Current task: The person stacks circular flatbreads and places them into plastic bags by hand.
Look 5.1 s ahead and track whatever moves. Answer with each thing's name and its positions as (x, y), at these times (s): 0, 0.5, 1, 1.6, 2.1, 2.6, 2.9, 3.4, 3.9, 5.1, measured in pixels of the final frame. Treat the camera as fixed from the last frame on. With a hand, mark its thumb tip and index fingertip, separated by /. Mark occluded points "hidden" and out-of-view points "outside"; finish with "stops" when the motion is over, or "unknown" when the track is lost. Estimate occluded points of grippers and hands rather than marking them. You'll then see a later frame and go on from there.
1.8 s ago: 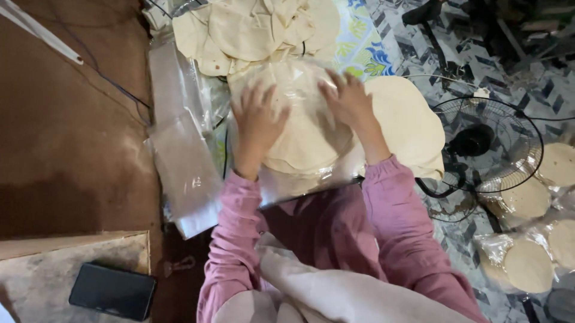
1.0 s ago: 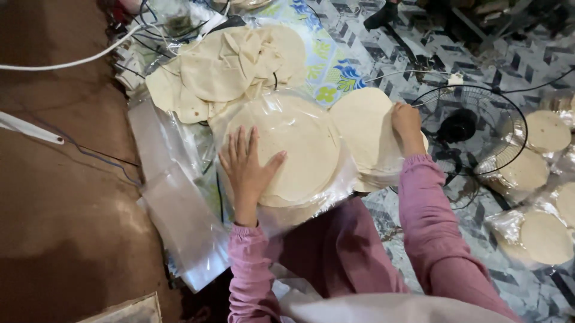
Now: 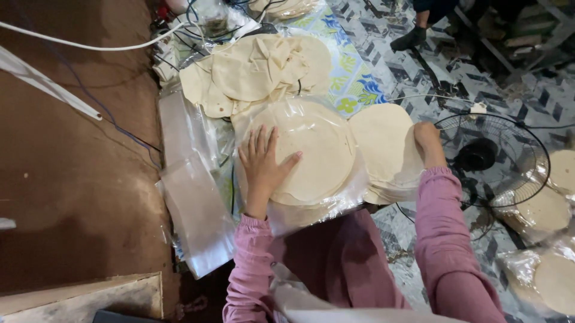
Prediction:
round pale flatbread: (385, 147) (386, 147) (387, 147) (389, 147) (389, 146) (391, 140) (390, 140) (395, 137) (394, 138) (416, 138)
right hand: (419, 122)/(422, 125) (420, 119)/(426, 119) (420, 121)/(422, 122) (426, 119)/(427, 122) (421, 124)/(426, 129) (424, 120)/(423, 120) (422, 120)/(422, 121) (424, 121)/(425, 119) (421, 122)/(424, 121) (404, 165)/(401, 159)

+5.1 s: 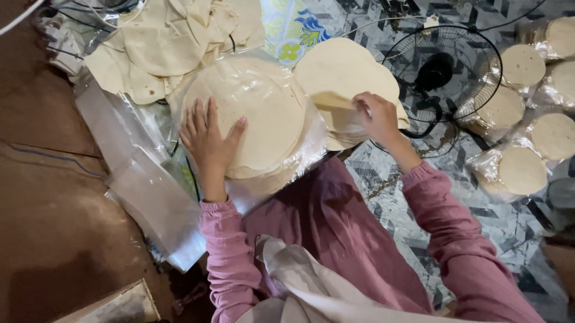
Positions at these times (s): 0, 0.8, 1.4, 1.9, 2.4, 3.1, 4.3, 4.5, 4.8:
round pale flatbread: (346, 79) (352, 72) (409, 61) (364, 118) (177, 152) (242, 119) stops
left hand: (245, 122)/(211, 97) (243, 124)/(208, 99) (242, 128)/(208, 103) (242, 127)/(206, 102) (221, 133)/(200, 114) (217, 143)/(203, 129) (219, 133)/(183, 124) stops
right hand: (355, 109)/(351, 103) (387, 44)/(384, 47) (472, 21)/(462, 31) (357, 62)/(350, 57) (185, 47)/(198, 50) (262, 76)/(270, 74) (271, 83)/(274, 77) (274, 89)/(281, 81) (276, 84)/(290, 87)

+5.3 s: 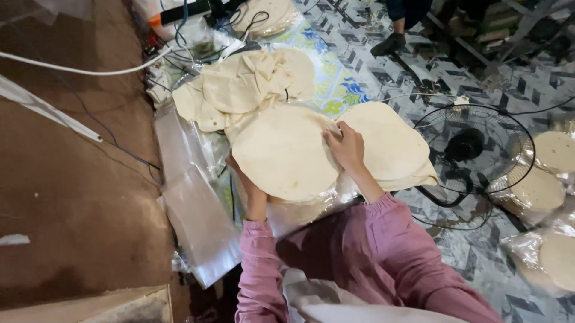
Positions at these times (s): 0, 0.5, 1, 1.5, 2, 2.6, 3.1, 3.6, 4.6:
left hand: (250, 157)/(240, 149) (242, 160)/(230, 153) (245, 162)/(238, 157) (243, 163)/(238, 162) (241, 161)/(237, 160) (237, 163)/(235, 162) (236, 163)/(235, 163) (234, 164)/(234, 163) (282, 153)/(262, 136)
right hand: (323, 132)/(335, 130) (335, 132)/(333, 126) (321, 136)/(321, 125) (315, 140)/(319, 123) (314, 139)/(317, 123) (316, 140)/(318, 123) (318, 140)/(318, 124) (322, 136)/(320, 122) (287, 145)/(287, 124)

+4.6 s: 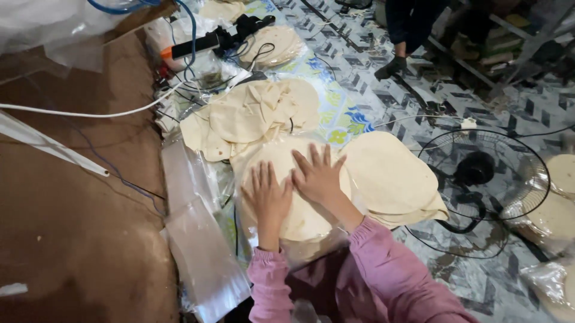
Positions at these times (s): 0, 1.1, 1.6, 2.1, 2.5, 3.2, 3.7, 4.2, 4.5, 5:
left hand: (289, 177)/(268, 160) (281, 175)/(264, 159) (281, 175)/(264, 159) (281, 177)/(264, 160) (280, 175)/(263, 160) (278, 176)/(261, 160) (274, 178)/(257, 163) stops
right hand: (294, 170)/(294, 148) (318, 157)/(316, 144) (331, 149)/(325, 142) (365, 148)/(370, 135) (364, 148)/(377, 134) (364, 186)/(372, 166) (371, 206)/(369, 187) stops

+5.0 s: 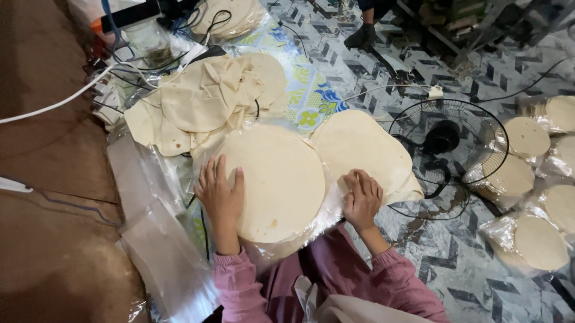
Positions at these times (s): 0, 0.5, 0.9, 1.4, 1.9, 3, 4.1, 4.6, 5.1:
left hand: (240, 171)/(222, 156) (239, 172)/(221, 157) (239, 173)/(221, 158) (238, 171)/(220, 157) (238, 171)/(220, 157) (238, 170)/(221, 156) (236, 171)/(218, 156) (236, 170)/(219, 156) (218, 179)/(216, 184)

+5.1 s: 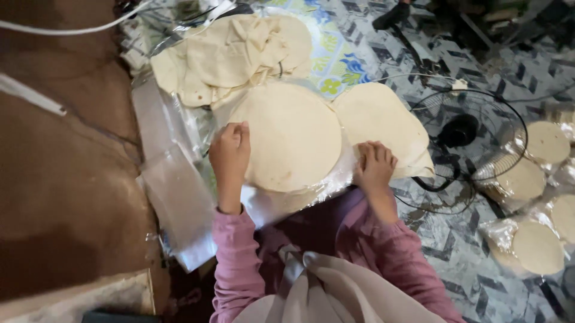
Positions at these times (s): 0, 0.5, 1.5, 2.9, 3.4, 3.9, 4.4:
left hand: (242, 126)/(239, 131) (249, 182)/(228, 164) (247, 188)/(227, 169) (247, 189)/(228, 170) (247, 188)/(227, 170) (247, 187)/(227, 169) (249, 183)/(228, 166)
right hand: (361, 159)/(363, 144) (291, 140)/(294, 114) (275, 94)/(283, 90) (280, 89)/(288, 85) (285, 85)/(289, 83) (292, 85)/(299, 84) (301, 89)/(299, 74)

